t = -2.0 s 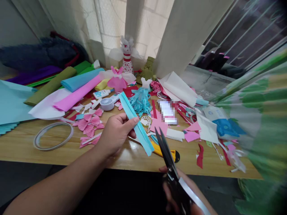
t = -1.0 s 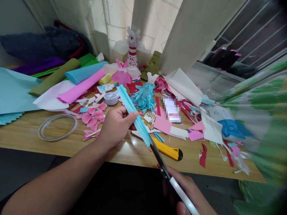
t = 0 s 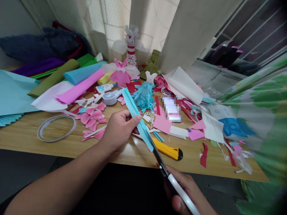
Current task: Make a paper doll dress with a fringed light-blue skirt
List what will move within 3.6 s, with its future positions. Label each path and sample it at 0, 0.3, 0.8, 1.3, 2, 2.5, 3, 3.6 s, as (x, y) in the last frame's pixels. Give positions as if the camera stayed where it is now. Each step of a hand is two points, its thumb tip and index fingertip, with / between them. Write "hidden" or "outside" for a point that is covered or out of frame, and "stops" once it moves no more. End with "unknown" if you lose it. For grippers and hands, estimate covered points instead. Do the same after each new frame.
light-blue paper strip: (138, 119) (137, 118) (135, 117) (138, 121) (138, 122) (139, 125) (141, 130) (138, 130)
left hand: (143, 115)/(141, 121) (143, 115)/(140, 122) (141, 114)/(139, 120) (142, 116)/(141, 122) (143, 119)/(142, 124) (142, 122)/(140, 128) (144, 126)/(142, 133) (141, 124)/(138, 134)
right hand: (170, 203)/(155, 168) (171, 205)/(155, 171) (174, 208)/(158, 170) (187, 212)/(160, 169) (196, 214)/(156, 170) (172, 208)/(158, 172) (165, 188)/(160, 175) (177, 209)/(153, 171)

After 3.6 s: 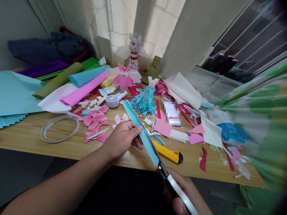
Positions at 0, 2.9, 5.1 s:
light-blue paper strip: (141, 133) (156, 151) (155, 160)
left hand: (144, 127)/(141, 137) (156, 133)/(155, 141) (157, 145)/(165, 146)
right hand: (179, 210)/(155, 174) outside/(159, 167) unknown

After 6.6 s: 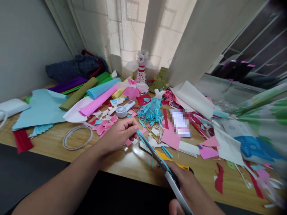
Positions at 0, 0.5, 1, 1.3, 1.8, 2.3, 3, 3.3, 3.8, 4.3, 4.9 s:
large metal scissors: (167, 170) (174, 156) (182, 140) (187, 141) (180, 197) (178, 175) (219, 154) (214, 150) stops
narrow folded light-blue paper strip: (150, 149) (146, 162) (160, 196) (154, 182) (133, 168) (122, 168) (127, 148) (133, 153) (145, 165) (157, 151) (151, 150)
left hand: (139, 126)/(135, 132) (142, 126)/(137, 131) (177, 150)/(167, 153) (173, 171)/(163, 170) (153, 149)/(147, 160) (146, 153)/(141, 156) (142, 124)/(142, 133) (153, 136)/(151, 135) (168, 139)/(169, 155) (149, 154)/(148, 159) (152, 158)/(152, 151)

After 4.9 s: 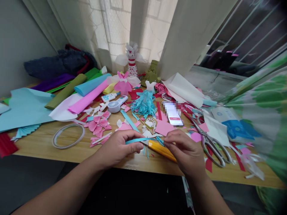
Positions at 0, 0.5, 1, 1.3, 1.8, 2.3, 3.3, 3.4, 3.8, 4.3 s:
narrow folded light-blue paper strip: (143, 139) (152, 132) (152, 117) (153, 117) (152, 119) (153, 119) (154, 120) stops
left hand: (145, 146)/(145, 141) (142, 129)/(147, 131) (152, 120)/(153, 120) (150, 119)/(154, 122) (152, 120)/(152, 125) (149, 120)/(151, 121) (151, 120)/(151, 123) (151, 120)/(151, 123) (152, 119)/(152, 122) (156, 120)/(157, 122)
right hand: (166, 142)/(164, 142) (171, 132)/(164, 132) (161, 116)/(158, 116) (156, 118)/(155, 112) (157, 119)/(154, 117) (156, 119)/(156, 119) (157, 121)/(156, 117) (158, 122)/(156, 118) (158, 123)/(157, 120) (158, 123)/(158, 121)

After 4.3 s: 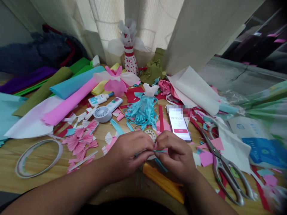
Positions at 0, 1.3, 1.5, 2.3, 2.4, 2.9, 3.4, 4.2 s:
narrow folded light-blue paper strip: (154, 152) (141, 178) (145, 151) (152, 108) (151, 109) (149, 118) (156, 142) (172, 191)
left hand: (154, 152)/(156, 154) (136, 179)/(137, 183) (136, 150)/(135, 154) (145, 105)/(139, 110) (145, 107)/(139, 112) (147, 115)/(141, 119) (133, 124)/(124, 126) (158, 156)/(150, 155)
right hand: (157, 151)/(157, 153) (144, 183)/(143, 179) (153, 154)/(156, 161) (157, 114)/(154, 103) (154, 116)/(152, 104) (159, 124)/(157, 118) (188, 146)/(171, 142) (154, 148)/(157, 154)

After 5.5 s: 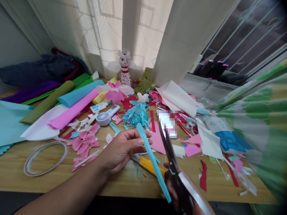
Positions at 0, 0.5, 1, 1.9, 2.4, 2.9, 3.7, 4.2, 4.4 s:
large metal scissors: (174, 168) (155, 172) hidden hidden hidden (154, 170) (187, 163) (179, 161) (179, 161)
narrow folded light-blue paper strip: (153, 161) (143, 154) (144, 156) (151, 167) (150, 167) (148, 167) (145, 161) (148, 149) (147, 150)
left hand: (147, 140)/(148, 139) (137, 136)/(133, 140) (138, 138)/(132, 141) (145, 148)/(140, 151) (144, 149)/(141, 152) (143, 149)/(141, 153) (142, 142)/(137, 145) (143, 138)/(139, 142) (143, 139)/(140, 142)
right hand: (197, 208)/(167, 167) (175, 209)/(148, 171) unknown

